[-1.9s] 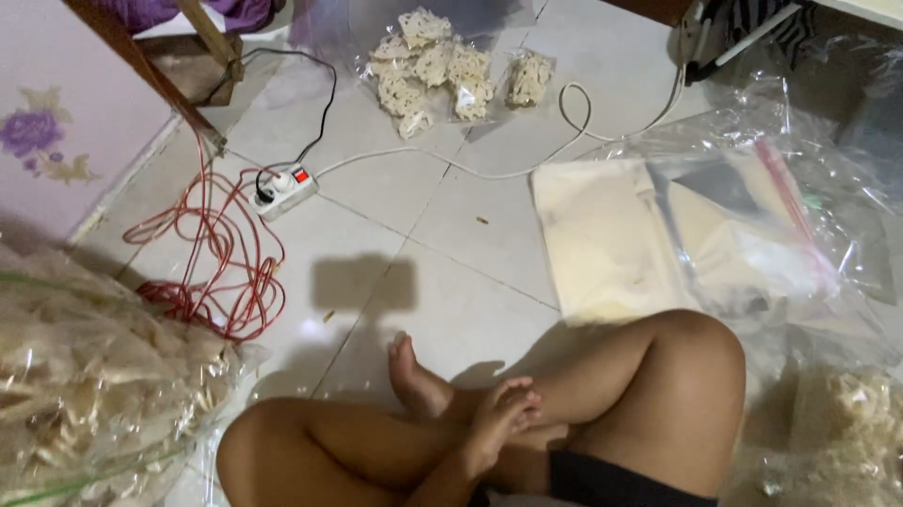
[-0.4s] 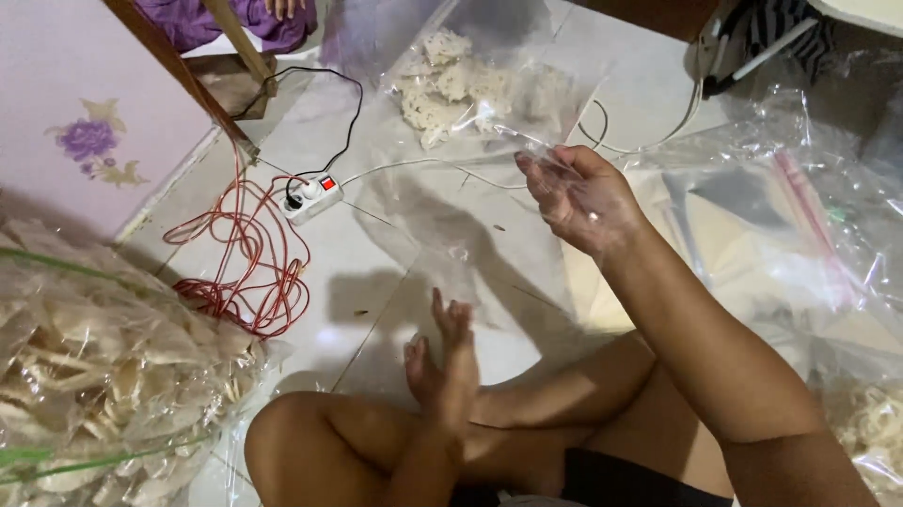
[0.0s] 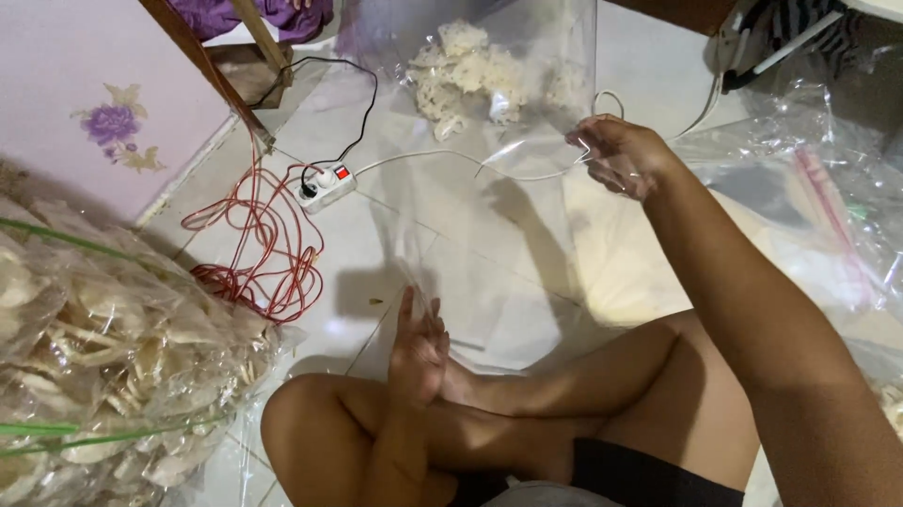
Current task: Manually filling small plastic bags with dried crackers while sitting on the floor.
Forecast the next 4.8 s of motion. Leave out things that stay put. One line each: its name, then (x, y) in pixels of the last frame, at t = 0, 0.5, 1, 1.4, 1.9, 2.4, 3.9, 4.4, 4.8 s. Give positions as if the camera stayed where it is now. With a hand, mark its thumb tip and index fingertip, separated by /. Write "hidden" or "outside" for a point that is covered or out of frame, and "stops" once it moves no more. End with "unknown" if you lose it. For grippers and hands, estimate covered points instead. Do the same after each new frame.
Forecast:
large clear plastic bag: (487, 211) (473, 257) (524, 325) (545, 317) (525, 299) (502, 297) (481, 260) (467, 281) (445, 287)
left hand: (422, 319)/(408, 290) (477, 327)/(411, 314) (512, 422)/(460, 280) (483, 298)/(474, 274) (475, 285)/(455, 236) (475, 212)/(471, 201) (462, 291)/(459, 287) (453, 320)/(456, 321) (457, 333)/(457, 333)
right hand: (592, 122)/(587, 124) (508, 343)/(496, 288) (583, 264)/(562, 276) (612, 237)/(590, 243) (592, 212)/(594, 175) (537, 260)/(534, 254) (556, 356)/(560, 353) (566, 149)/(566, 116) (569, 127)/(556, 106)

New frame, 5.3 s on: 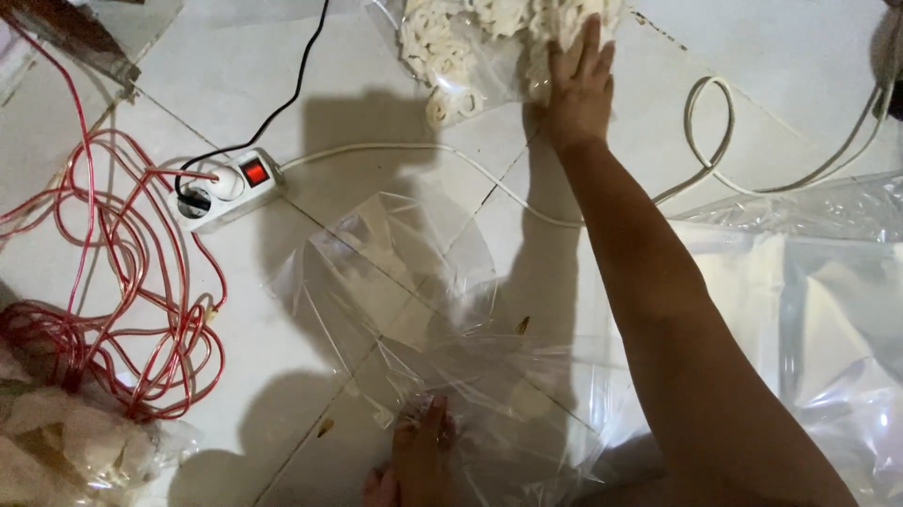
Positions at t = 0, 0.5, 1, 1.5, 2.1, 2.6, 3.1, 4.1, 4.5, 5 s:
large clear plastic bag: (423, 331) (420, 317) (449, 300) (452, 301) (474, 343) (464, 347) (490, 338) (531, 352) (517, 345) (553, 396)
small packet of crackers: (576, 25) (669, 50) outside outside outside outside outside outside outside (631, 424)
small packet of crackers: (540, 49) (608, 75) outside outside outside outside (532, 471) outside (522, 477) (570, 405)
left hand: (436, 402)/(437, 405) (433, 387)/(436, 381) (422, 352)/(429, 347) (435, 356)/(441, 350) (465, 416)/(473, 365) (435, 417)/(470, 366) (443, 390)/(488, 364) (493, 393)/(527, 380) (484, 380)/(515, 374) (552, 449)/(522, 392)
right hand: (542, 103)/(555, 31) (683, 66)/(684, 50) outside outside outside outside outside outside outside (600, 430)/(616, 399)

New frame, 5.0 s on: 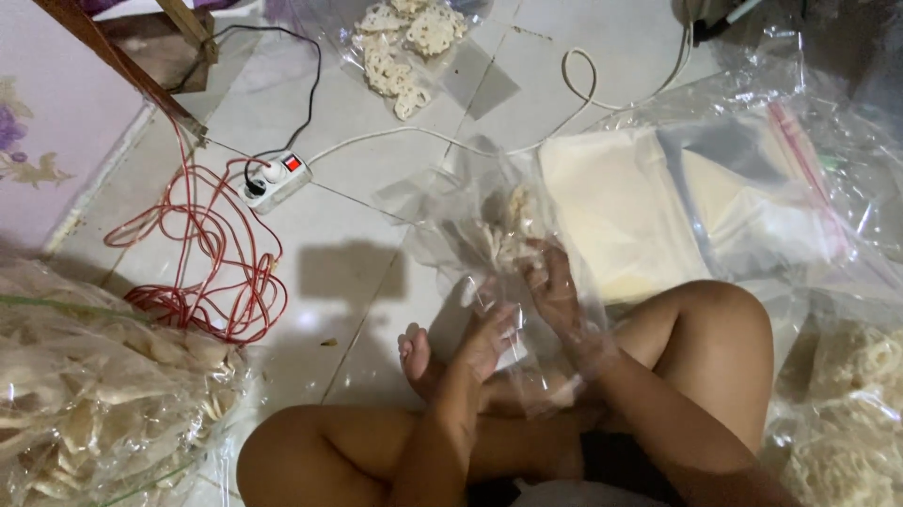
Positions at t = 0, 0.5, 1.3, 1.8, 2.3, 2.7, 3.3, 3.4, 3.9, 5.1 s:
large clear plastic bag: (494, 261) (492, 273) (496, 276) (473, 269) (477, 266) (475, 252) (469, 262) (470, 263) (467, 256) (499, 268)
small packet of crackers: (519, 223) (500, 231) (471, 232) (470, 212) (476, 219) (473, 211) (464, 226) (461, 233) (461, 220) (487, 230)
small packet of crackers: (497, 246) (481, 260) (468, 256) (465, 248) (465, 261) (465, 252) (438, 260) (455, 271) (445, 260) hidden
left hand: (500, 294)/(483, 283) (458, 286)/(441, 280) (471, 292)/(468, 290) (365, 223)/(346, 220) (368, 246)/(352, 257) (315, 232)/(325, 221) (433, 283)/(423, 290) (436, 272)/(426, 272) (449, 270)/(428, 273) (513, 240)/(500, 213)
right hand: (526, 268)/(531, 243) (515, 272)/(534, 239) (524, 242)/(512, 220) (513, 249)/(526, 223) (541, 263)/(518, 224) (493, 293)/(501, 223) (495, 254)/(499, 235) (489, 260)/(491, 236) (500, 262)/(491, 232) (520, 248)/(522, 227)

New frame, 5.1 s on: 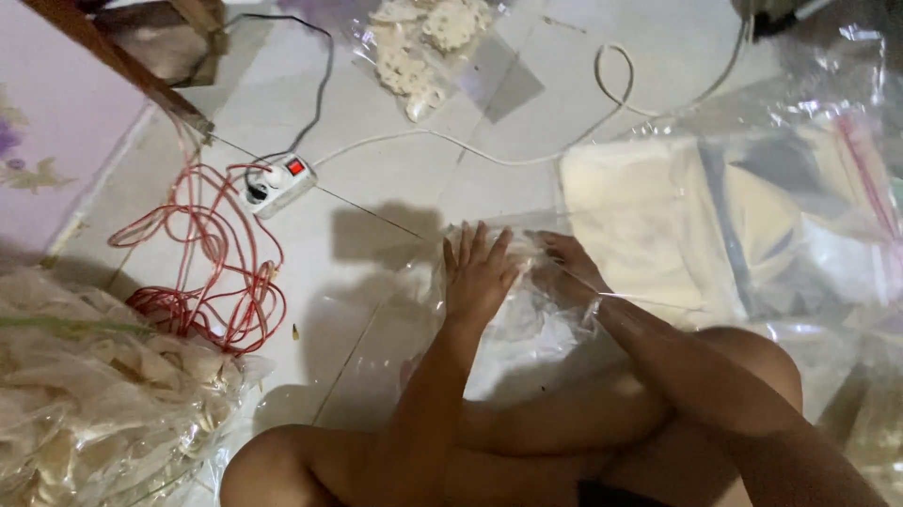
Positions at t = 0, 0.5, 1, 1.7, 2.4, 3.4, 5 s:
large clear plastic bag: (508, 289) (496, 299) (508, 294) (503, 293) (496, 285) (511, 272) (548, 297)
small packet of crackers: (497, 246) (481, 247) (500, 257) (499, 253) (472, 238) (486, 221) (493, 229)
small packet of crackers: hidden (465, 289) (494, 298) (511, 300) (498, 288) (490, 246) (493, 261)
left hand: (523, 261)/(511, 228) (579, 275)/(574, 240) (483, 266)/(476, 235) (524, 276)/(520, 243) (499, 263)/(495, 230) (469, 243)/(419, 215) (455, 255)/(406, 235)
right hand: (531, 269)/(538, 241) (526, 284)/(522, 264) (537, 272)/(525, 242) (541, 251)/(536, 243) (525, 297)/(513, 273) (522, 267)/(546, 230) (662, 397)/(635, 315)

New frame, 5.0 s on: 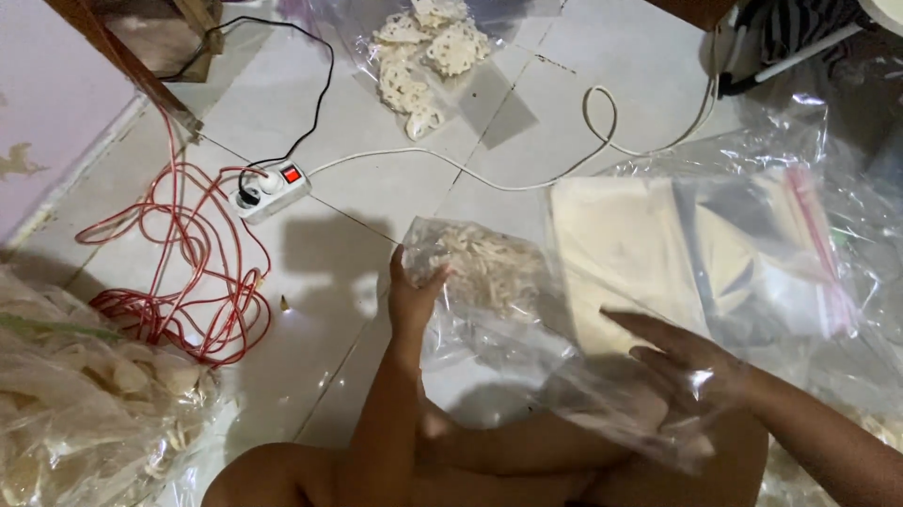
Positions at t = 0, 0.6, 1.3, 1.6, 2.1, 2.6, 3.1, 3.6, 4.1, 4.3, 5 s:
large clear plastic bag: (529, 324) (532, 343) (507, 359) stops
small packet of crackers: (487, 253) (474, 268) (466, 263) stops
small packet of crackers: (483, 284) (471, 303) (465, 296) stops
bunch of cracker packets: (426, 75) (426, 75) (411, 104) (409, 114) (424, 101) (452, 137) (434, 171) (593, 469) outside outside outside
left hand: (450, 276)/(400, 253) (427, 279)/(390, 250) (371, 285)/(355, 271) (366, 288)/(352, 272) (361, 278)/(356, 269) (367, 279)/(363, 271) (371, 255)/(372, 234) (495, 420)/(456, 383) outside/(595, 471) outside/(595, 482) (525, 476)/(560, 413)
right hand: (643, 423)/(619, 343) (726, 312)/(695, 312) (397, 124)/(422, 120) (426, 166)/(440, 125) (491, 162)/(457, 90) (486, 175)/(527, 124) (505, 252)/(514, 146) (568, 411)/(596, 364) outside/(658, 436) outside/(629, 460) (693, 494)/(716, 503)

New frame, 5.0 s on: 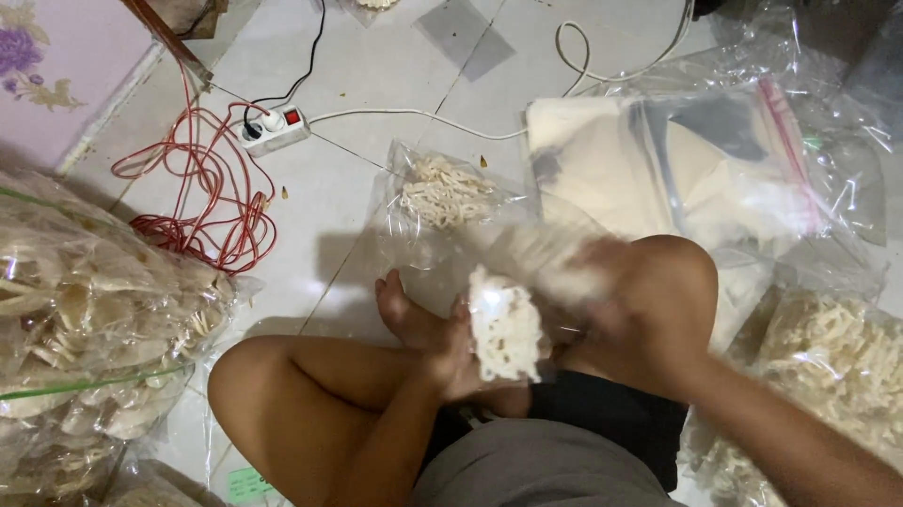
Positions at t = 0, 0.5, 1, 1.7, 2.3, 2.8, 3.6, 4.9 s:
large clear plastic bag: (459, 225) (459, 225) (459, 225) (422, 167) (422, 179) (414, 179) (446, 155) (434, 131)
small packet of crackers: (451, 179) (451, 179) (451, 179) (431, 122) (431, 127) (434, 138) (427, 111) (450, 82)
small packet of crackers: (437, 204) (437, 204) (437, 204) (405, 132) (407, 139) (411, 146) (405, 125) (426, 90)
bunch of cracker packets: (522, 303) (557, 309) (689, 268) (616, 226) (585, 273) (546, 196) (569, 54) (491, 194)
left hand: (461, 311)/(505, 281) (555, 337)/(505, 271) (410, 245)/(428, 247) (455, 295)/(452, 242) (459, 218)/(447, 213) (438, 220)/(431, 213) (456, 139)/(468, 139) (388, 285)/(392, 285)
right hand: (594, 301)/(604, 295) (573, 347)/(578, 282) (713, 295)/(722, 283) (645, 240)/(635, 235) (631, 260)/(585, 256) (585, 200)/(536, 209) (609, 71)/(555, 88) (558, 190)/(535, 154)

